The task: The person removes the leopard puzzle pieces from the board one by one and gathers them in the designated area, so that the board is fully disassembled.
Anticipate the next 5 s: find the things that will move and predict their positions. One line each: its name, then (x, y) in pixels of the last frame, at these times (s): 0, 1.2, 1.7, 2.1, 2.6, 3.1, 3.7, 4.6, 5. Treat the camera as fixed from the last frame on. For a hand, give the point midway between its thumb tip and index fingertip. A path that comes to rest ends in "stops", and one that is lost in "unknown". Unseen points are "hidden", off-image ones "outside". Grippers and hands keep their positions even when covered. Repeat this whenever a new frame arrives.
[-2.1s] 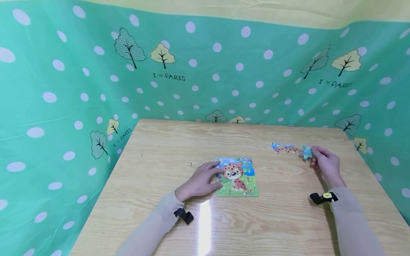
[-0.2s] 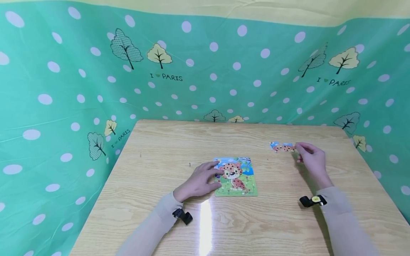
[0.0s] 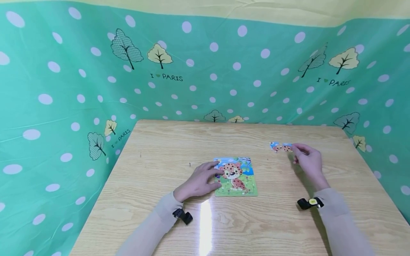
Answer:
right hand: (292, 146) (256, 158) (240, 162) (226, 169) (220, 174) (220, 176) (221, 176) (225, 174) (224, 173)

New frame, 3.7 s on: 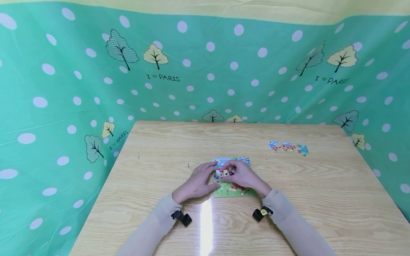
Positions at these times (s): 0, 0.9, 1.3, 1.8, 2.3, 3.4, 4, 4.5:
leopard cheek and butterfly puzzle piece: (221, 174) (221, 175) (220, 175) (221, 174) (222, 174) (227, 170) (250, 160) (259, 160)
right hand: (220, 177) (223, 174) (223, 174) (223, 174) (224, 171) (231, 165) (256, 159) (265, 160)

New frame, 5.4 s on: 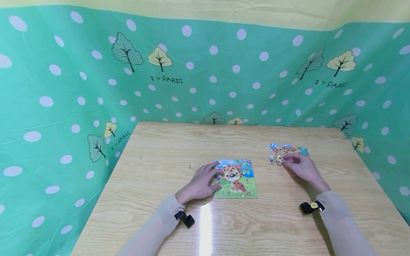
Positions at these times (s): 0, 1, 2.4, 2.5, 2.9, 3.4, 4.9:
right hand: (281, 160) (283, 159) (251, 165) (249, 167) (236, 177) (233, 178) (234, 172)

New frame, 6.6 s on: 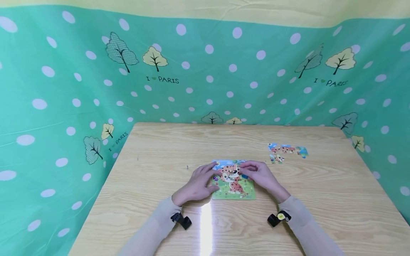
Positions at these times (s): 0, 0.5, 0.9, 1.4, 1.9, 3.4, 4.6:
leopard face puzzle piece: (234, 173) (242, 171) (250, 167) (260, 165) (270, 164) (289, 159) (288, 159)
right hand: (238, 170) (246, 167) (254, 164) (264, 161) (275, 159) (296, 155) (294, 154)

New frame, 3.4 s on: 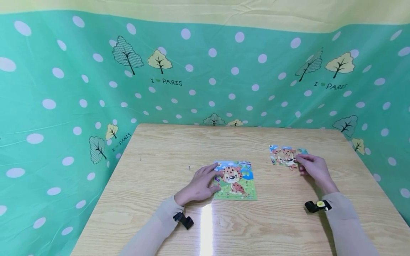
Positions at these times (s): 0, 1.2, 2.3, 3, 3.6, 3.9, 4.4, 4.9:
right hand: (297, 157) (295, 156) (258, 171) (243, 183) (240, 181) (240, 181) (244, 176) (245, 176)

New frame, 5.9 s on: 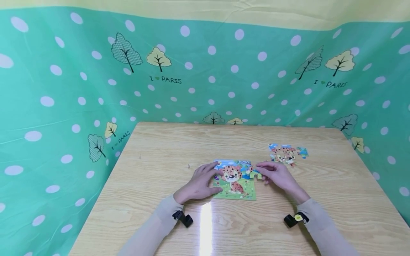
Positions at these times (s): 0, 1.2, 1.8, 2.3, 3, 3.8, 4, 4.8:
green and blue edge puzzle piece: (255, 174) (288, 165) (301, 165) (308, 163) (306, 163) hidden hidden (307, 163)
right hand: (256, 169) (290, 158) (305, 157) (313, 158) (316, 158) (299, 154) (293, 154) (269, 160)

